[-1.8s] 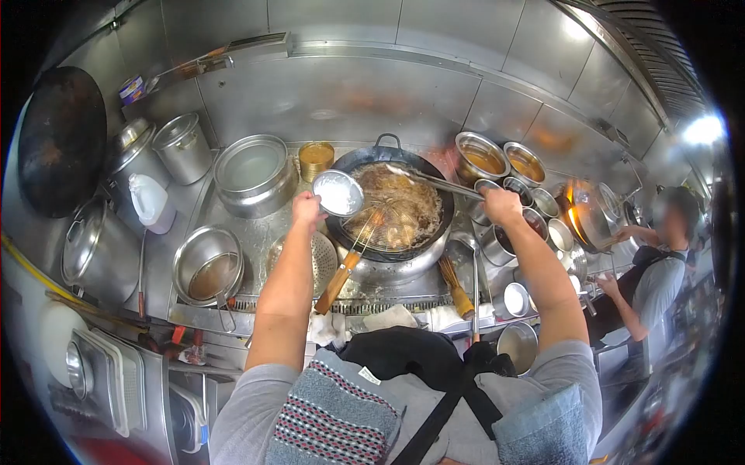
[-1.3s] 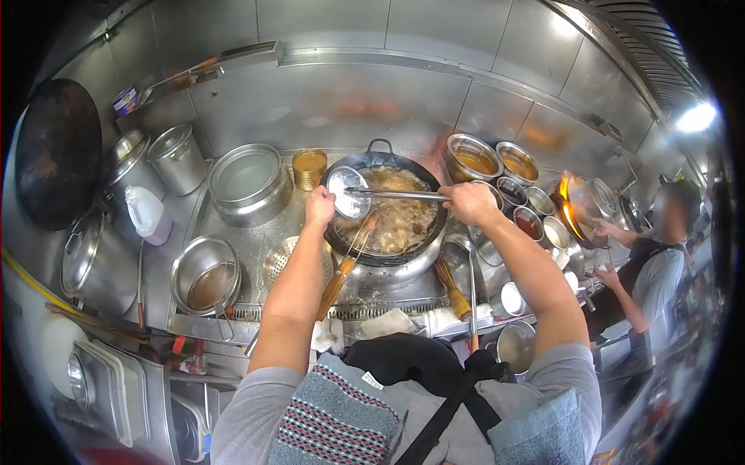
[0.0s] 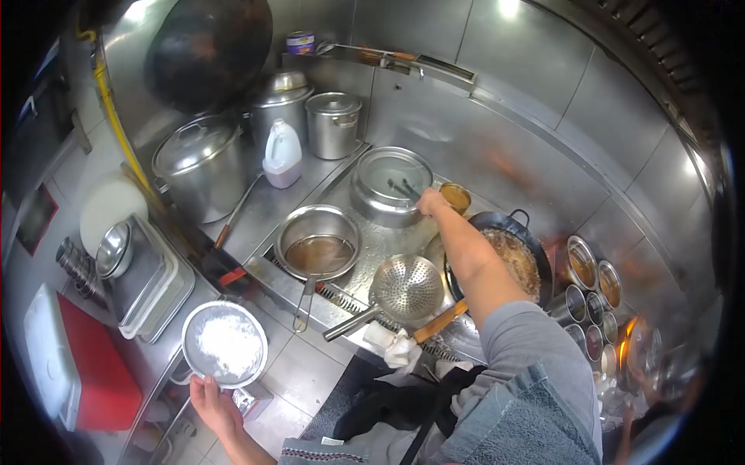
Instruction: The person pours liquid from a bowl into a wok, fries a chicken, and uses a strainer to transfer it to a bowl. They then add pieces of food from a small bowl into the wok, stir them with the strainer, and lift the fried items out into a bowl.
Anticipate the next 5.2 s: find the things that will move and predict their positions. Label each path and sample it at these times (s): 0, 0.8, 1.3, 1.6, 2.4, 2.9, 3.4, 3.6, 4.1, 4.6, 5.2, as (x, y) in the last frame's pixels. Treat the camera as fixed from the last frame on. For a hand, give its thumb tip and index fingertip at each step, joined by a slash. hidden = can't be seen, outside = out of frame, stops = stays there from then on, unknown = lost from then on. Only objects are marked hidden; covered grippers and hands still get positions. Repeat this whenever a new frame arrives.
small steel bowl with white starch: (225, 344) (237, 289) (420, 280) (529, 299) (565, 407) outside hidden hidden hidden hidden hidden
metal tongs: (407, 191) (419, 223) (517, 349) (544, 401) (502, 375) stops
left hand: (208, 374)/(208, 381) (214, 318)/(213, 325) (380, 288)/(381, 287) (492, 291)/(493, 289) (550, 390)/(550, 387) outside unknown
right hand: (417, 206)/(425, 205) (435, 251)/(441, 240) (549, 398)/(547, 379) (539, 434)/(545, 422) (479, 433)/(492, 421) outside outside outside unknown

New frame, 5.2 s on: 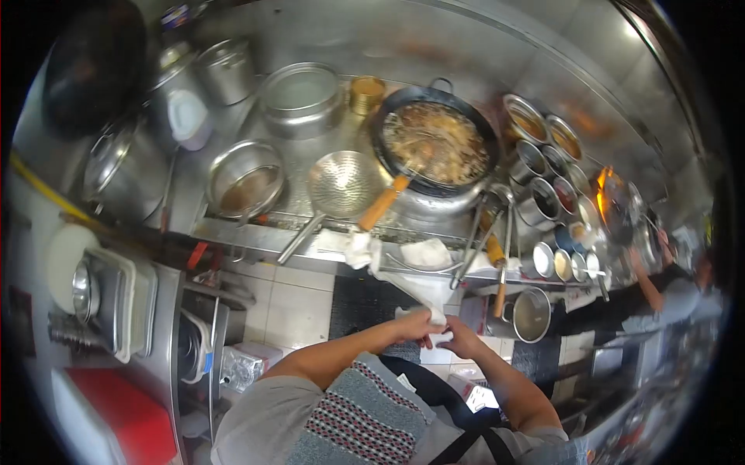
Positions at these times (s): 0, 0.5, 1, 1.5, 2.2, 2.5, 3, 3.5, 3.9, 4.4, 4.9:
fine mesh strainer with metal handle: (246, 181) (246, 181) (315, 90) (498, 124) (489, 164) (490, 130) (439, 113) (423, 117) (409, 70) (364, 68) (361, 67)
wire spider skimmer with wooden handle: (404, 178) (404, 178) (404, 178) (417, 169) (415, 149) (423, 154) (467, 145) (481, 135) (430, 148) (407, 148) (407, 148)
large white towel: (421, 293) (391, 298) hidden hidden hidden hidden hidden hidden hidden hidden hidden
left hand: (440, 326)/(439, 323) (237, 217)/(248, 222) (407, 178)/(385, 166) (387, 216)/(393, 190) (369, 196)/(380, 168) (390, 216)/(393, 186) (435, 220)/(431, 189) (441, 211)/(433, 184) (388, 213)/(387, 193) (305, 263)/(300, 241) (292, 286)/(289, 262)
right hand: (441, 340)/(441, 313) (405, 300)/(405, 290) (450, 233)/(430, 218) (522, 216)/(524, 198) (491, 228)/(490, 222) (509, 203)/(505, 197) (492, 179)/(487, 167) (495, 169)/(485, 164) (466, 128)/(457, 115) (354, 122)/(363, 100) (355, 126)/(364, 105)

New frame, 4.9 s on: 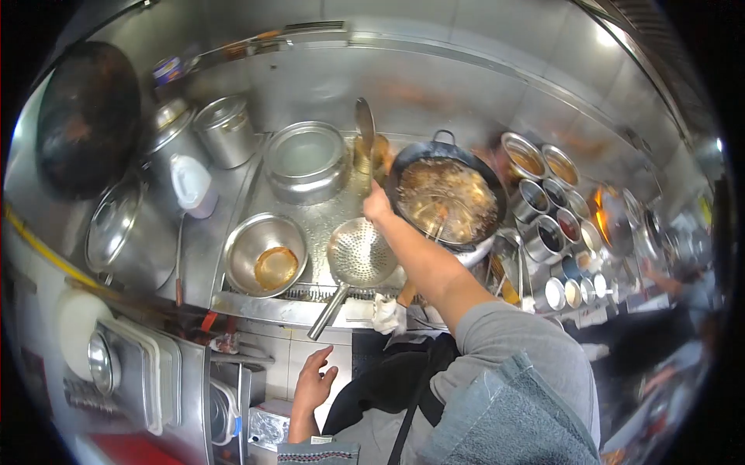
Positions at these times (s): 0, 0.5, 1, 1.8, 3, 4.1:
fine mesh strainer with metal handle: (365, 128) (502, 124) (509, 171) (474, 181) (526, 160) (525, 174)
wire spider skimmer with wooden handle: (435, 229) (435, 229) (466, 236) (483, 227) (469, 155) (487, 211)
left hand: (337, 367)/(331, 345) (382, 338)/(383, 317) (427, 285)/(425, 262) (427, 281)/(428, 255) (451, 205)/(442, 190) (422, 252)/(419, 238)
right hand: (372, 198)/(378, 174) (514, 214)/(516, 197) (529, 254)/(531, 232) (510, 237)/(501, 229) (552, 243)/(546, 232) (543, 275)/(543, 256)

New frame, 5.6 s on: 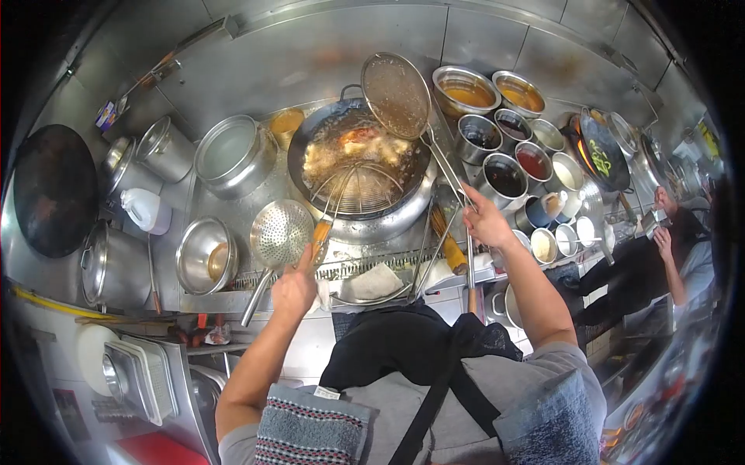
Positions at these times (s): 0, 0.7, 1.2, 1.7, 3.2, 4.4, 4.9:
fine mesh strainer with metal handle: (396, 96) (348, 111) (365, 101) (330, 107) (358, 98) (395, 151) (396, 137)
wire spider skimmer with wooden handle: (340, 203) (330, 199) (332, 197) (322, 196) (308, 193) (300, 194) (335, 201)
left hand: (309, 275)/(306, 242) (288, 266)/(286, 234) (301, 273)/(298, 243) (277, 265)/(276, 245) (240, 253)/(241, 232) (237, 256)/(236, 227) (309, 226)/(305, 216)
right hand: (466, 211)/(461, 182) (428, 188)/(412, 159) (435, 191)/(427, 162) (411, 183)/(399, 156) (439, 181)/(427, 157) (456, 226)/(449, 212) (475, 213)/(464, 194)

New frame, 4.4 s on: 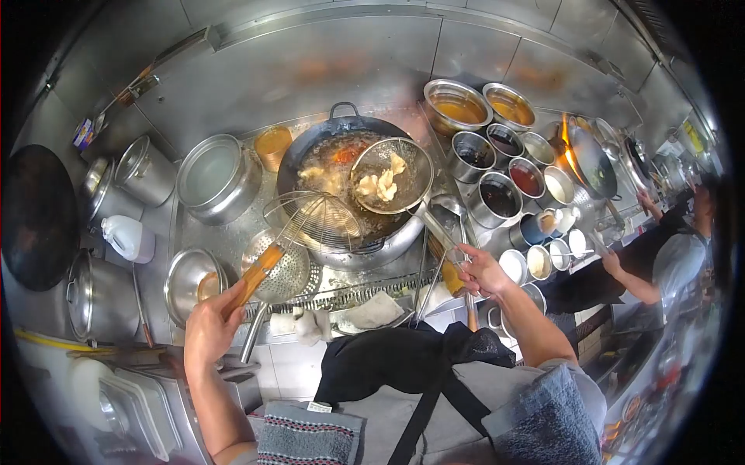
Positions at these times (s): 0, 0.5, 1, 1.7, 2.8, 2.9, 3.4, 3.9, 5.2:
metal tongs: (425, 288) (425, 288) (425, 288) (425, 288) (425, 288) (425, 288) (425, 288) (430, 276) (528, 347)
fine mesh strainer with metal handle: (392, 177) (392, 162) (404, 162) (377, 115) (346, 166) stops
wire spider skimmer with wooden handle: (297, 230) (331, 233) stops
large white towel: hidden hidden hidden hidden (363, 335) (370, 331) (393, 368) (374, 337) (374, 337)
left hand: (241, 311)/(236, 280) (310, 267)/(305, 255) (395, 192)/(395, 180) (316, 321)/(291, 308) (340, 352)/(323, 338) (365, 344)/(359, 336) (402, 407)/(401, 401) (382, 439)/(366, 427) (348, 417)/(339, 410)
right hand: (462, 261)/(454, 245) (481, 246)/(469, 226) (487, 246)/(477, 227) (473, 206)/(461, 178) (489, 413)/(481, 400) (485, 415)/(480, 397) (415, 387)/(408, 384) (429, 339)/(423, 329) (558, 349)/(561, 347)

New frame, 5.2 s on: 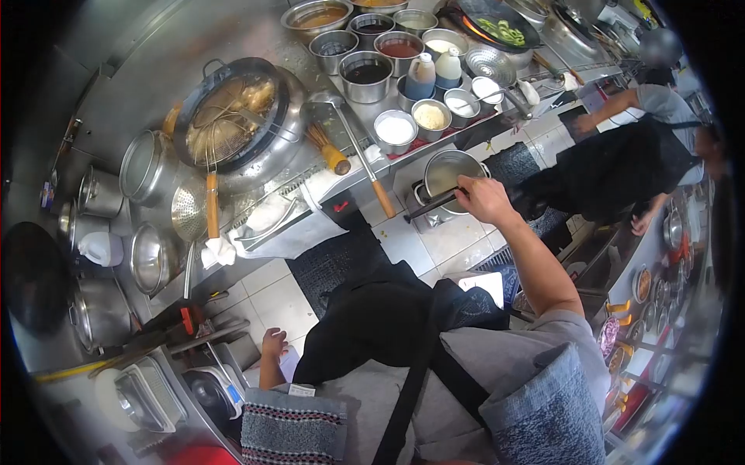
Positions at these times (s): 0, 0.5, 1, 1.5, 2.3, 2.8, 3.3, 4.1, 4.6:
metal tongs: (435, 203) (394, 225) hidden hidden hidden hidden hidden hidden hidden
left hand: (284, 330)/(279, 326) (286, 343)/(280, 342) (289, 340)/(285, 340) (273, 348)/(270, 349) (233, 331)/(231, 327) (186, 325)/(184, 318) (141, 406)/(130, 416) unknown
right hand: (459, 189)/(466, 187) (415, 242)/(393, 229) (371, 346)/(322, 365) (246, 351)/(227, 364) (135, 431)/(132, 422) unknown

